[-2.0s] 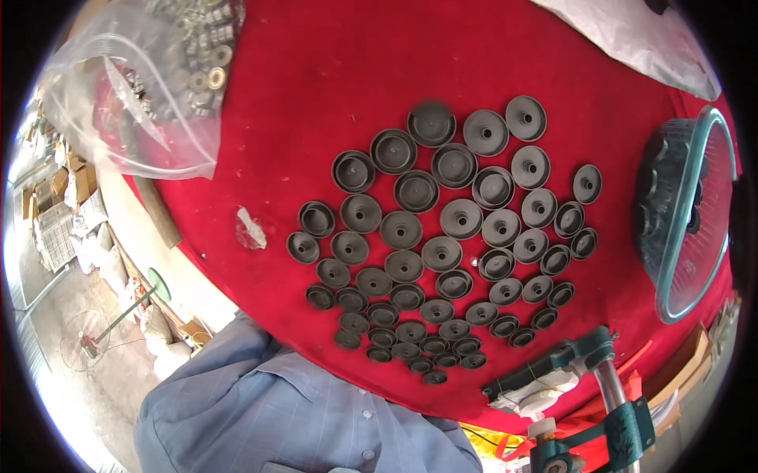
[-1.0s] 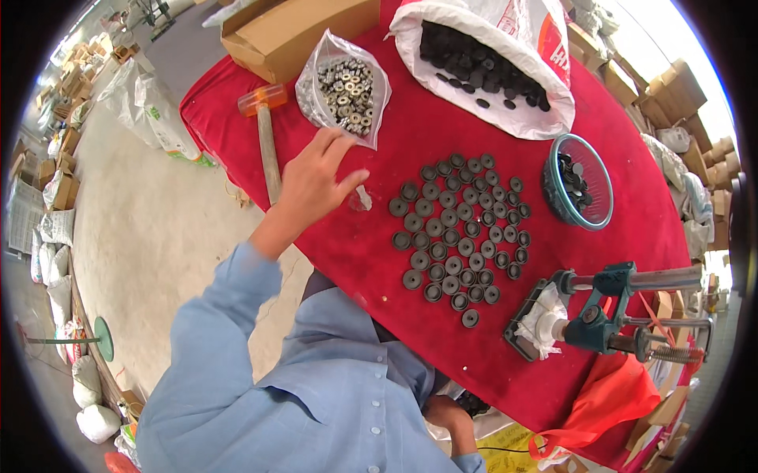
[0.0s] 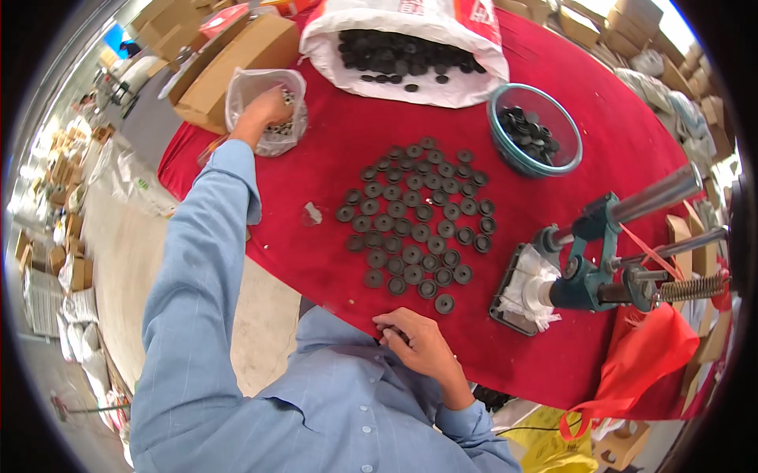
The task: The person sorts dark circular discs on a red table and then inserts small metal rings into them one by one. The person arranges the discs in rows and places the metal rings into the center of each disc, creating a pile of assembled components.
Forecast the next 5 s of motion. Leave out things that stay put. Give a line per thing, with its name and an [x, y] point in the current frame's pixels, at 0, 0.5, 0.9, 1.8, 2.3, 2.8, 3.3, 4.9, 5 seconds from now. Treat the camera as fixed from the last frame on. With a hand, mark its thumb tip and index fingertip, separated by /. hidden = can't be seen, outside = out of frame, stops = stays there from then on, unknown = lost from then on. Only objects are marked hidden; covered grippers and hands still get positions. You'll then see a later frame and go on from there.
handful of metal bearings: hidden hidden hidden [291, 90] [375, 243] [375, 281] [381, 312] stops
small metal bearing: hidden hidden hidden hidden [390, 278] [402, 305] [455, 304] stops
left hand: [291, 106]/[284, 92] [316, 106]/[304, 92] [311, 103]/[305, 92] [289, 81]/[287, 81] [365, 209]/[382, 219] [368, 244]/[385, 253] [381, 280]/[394, 302] [387, 286]/[400, 311] [387, 285]/[400, 310]
right hand: [389, 332]/[378, 320] [393, 329]/[382, 316] [393, 326]/[383, 314] [394, 323]/[386, 311] [386, 289]/[397, 271] [402, 308]/[412, 294] [457, 313]/[458, 301] [455, 335]/[454, 312] [453, 337]/[454, 314]

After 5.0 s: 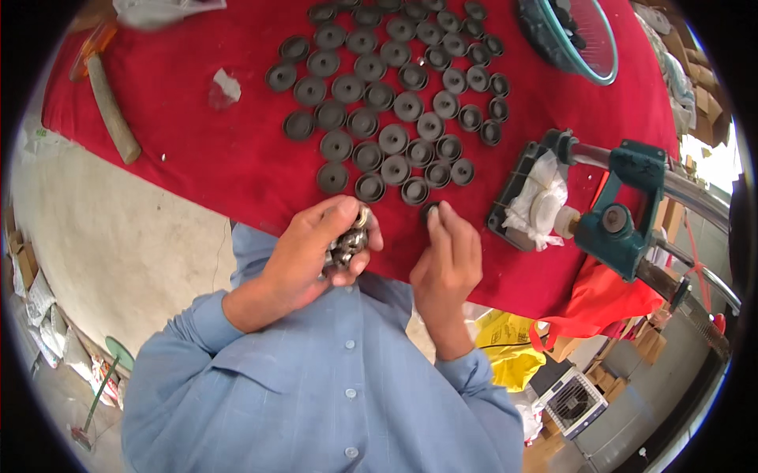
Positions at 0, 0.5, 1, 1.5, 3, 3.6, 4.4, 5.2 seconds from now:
handful of metal bearings: [348, 242] [358, 251] [327, 252] [314, 245] [279, 234] [278, 232] [275, 217] [285, 216]
small metal bearing: hidden hidden [423, 189] [404, 179] [391, 181] stops
small metal bearing: hidden hidden hidden hidden hidden hidden [303, 210] [342, 153]
left hand: [345, 197]/[366, 230] [364, 221]/[375, 247] [334, 210]/[349, 242] [313, 201]/[341, 229] [275, 187]/[301, 207] [269, 181]/[295, 202] [258, 179]/[294, 178] [266, 185]/[310, 175]
right hand: [432, 252]/[433, 223] [410, 260]/[418, 226] [412, 200]/[416, 178] [403, 193]/[402, 170] [347, 194]/[339, 177] [353, 220]/[346, 189] [313, 216]/[309, 190] [349, 167]/[347, 149]

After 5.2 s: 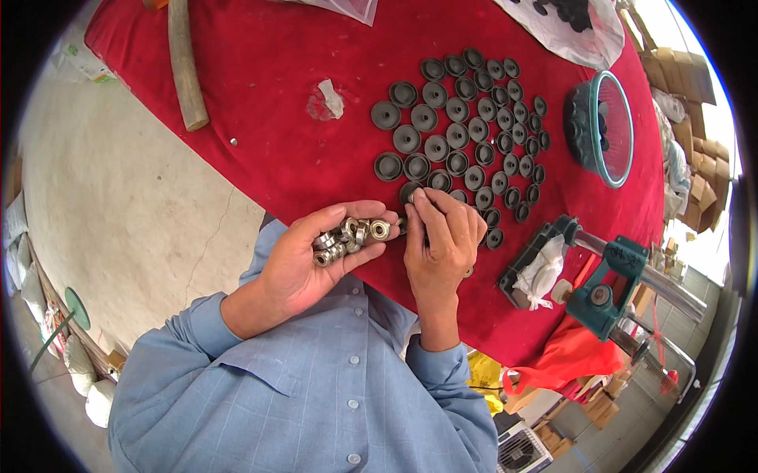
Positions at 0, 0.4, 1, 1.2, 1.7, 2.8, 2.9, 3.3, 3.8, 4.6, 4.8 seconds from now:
handful of metal bearings: [347, 238] [346, 239] [344, 237] [339, 239] [341, 240] [366, 263] [370, 267] [377, 274] stops
small metal bearing: hidden hidden [385, 226] [369, 229] [455, 199] stops
small metal bearing: hidden hidden hidden hidden hidden [432, 269] [491, 253] [493, 236] [497, 241] hidden hidden
small metal bearing: hidden hidden hidden hidden hidden hidden hidden hidden hidden [491, 217] [484, 197]
left hand: [337, 204]/[378, 206] [332, 204]/[376, 207] [333, 201]/[376, 201] [332, 203]/[374, 204] [335, 202]/[376, 208] [363, 229]/[402, 231] [371, 234]/[408, 239] [385, 245]/[413, 254] [384, 238]/[416, 245] [388, 240]/[417, 249] [390, 242]/[418, 252]
right hand: [409, 208]/[416, 193] [408, 208]/[413, 191] [395, 241]/[405, 209] [379, 245]/[385, 219] [444, 207]/[458, 196] [424, 268]/[437, 259] [476, 255]/[489, 249] [484, 245]/[494, 234] [478, 263]/[492, 240] [486, 220]/[495, 207] [481, 204]/[490, 193]

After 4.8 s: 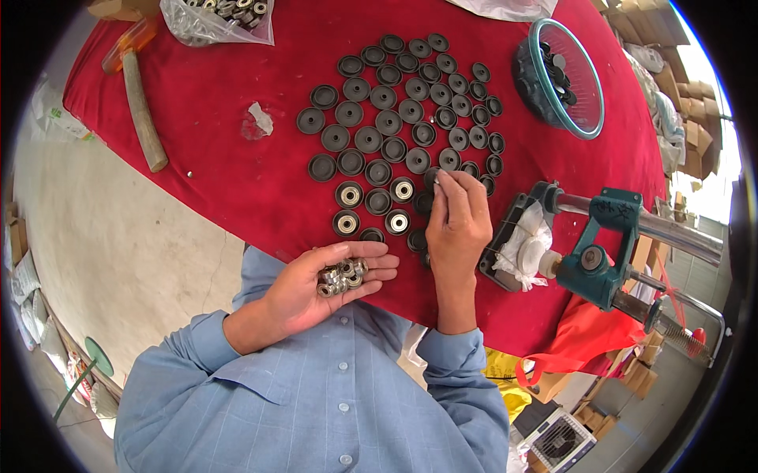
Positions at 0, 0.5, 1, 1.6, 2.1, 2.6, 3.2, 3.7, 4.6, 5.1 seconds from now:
small metal bearing: hidden hidden hidden [375, 259] [421, 162] [419, 162] [411, 167] stops
small metal bearing: hidden hidden hidden hidden hidden hidden [350, 270] [397, 239] [449, 159] [448, 161]
left hand: [345, 241]/[382, 248] [344, 242]/[381, 249] [336, 237]/[381, 238] [333, 241]/[375, 242] [342, 242]/[383, 253] [342, 242]/[382, 253] [334, 235]/[375, 233] [341, 238]/[375, 245] [342, 239]/[380, 253] [339, 243]/[375, 239]
right hand: [439, 187]/[443, 173] [435, 198]/[435, 174] [406, 243]/[406, 212] [385, 262]/[381, 234] [426, 170]/[427, 154] [419, 197]/[418, 162] [357, 275]/[352, 251] [395, 242]/[401, 221] [455, 188]/[452, 156] [447, 191]/[443, 161]

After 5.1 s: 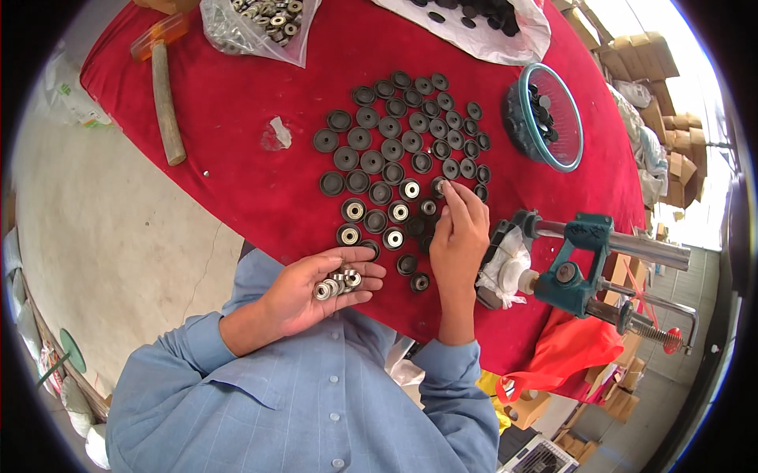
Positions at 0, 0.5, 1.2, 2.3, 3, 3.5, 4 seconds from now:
handful of metal bearings: [338, 283] [323, 276] [306, 255] [305, 250] [307, 252] [301, 247] [295, 240]
small metal bearing: hidden [340, 255] [374, 165] stops
small metal bearing: hidden hidden hidden [333, 218] [346, 163] stops
left hand: [338, 254]/[370, 254] [328, 255]/[357, 243] [307, 219]/[340, 222] [305, 232]/[338, 216] [307, 234]/[342, 221] [299, 225]/[334, 213] [290, 214]/[327, 200]
right hand: [437, 215]/[436, 188] [348, 260]/[341, 239] [380, 180]/[375, 164] [334, 212]/[333, 199] [360, 186]/[353, 168] [365, 190]/[350, 168] [322, 238]/[310, 217]

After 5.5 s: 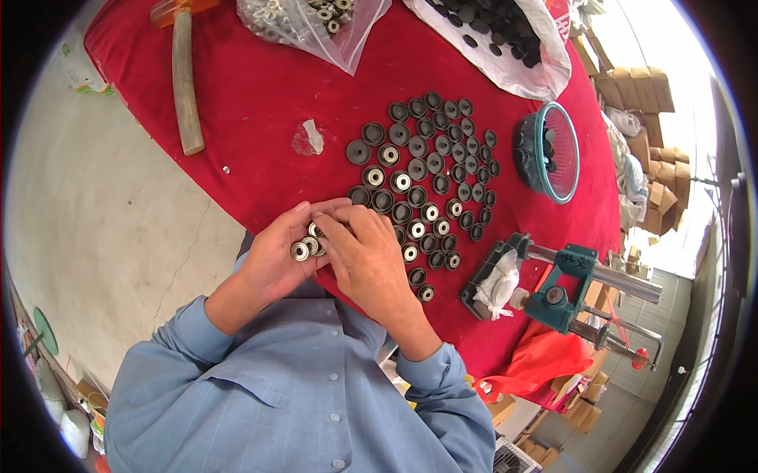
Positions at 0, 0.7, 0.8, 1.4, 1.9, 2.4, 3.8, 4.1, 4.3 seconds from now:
small metal bearing: [317, 231] [359, 155] stops
small metal bearing: hidden hidden hidden hidden [320, 242] [421, 168] stops
left hand: [301, 202]/[346, 205] [313, 206]/[359, 221] [313, 206]/[359, 221] [307, 208]/[349, 216] [301, 210]/[343, 208] [318, 230]/[348, 222] [316, 223]/[345, 214] [310, 242]/[348, 207] [317, 248]/[357, 208]
right hand: [326, 246]/[321, 221] [367, 165]/[365, 150] [366, 167]/[364, 152] [372, 175]/[363, 153] [328, 258]/[322, 230] [418, 181]/[428, 165] [417, 191]/[417, 168] [347, 253]/[349, 222] [334, 260]/[334, 236]

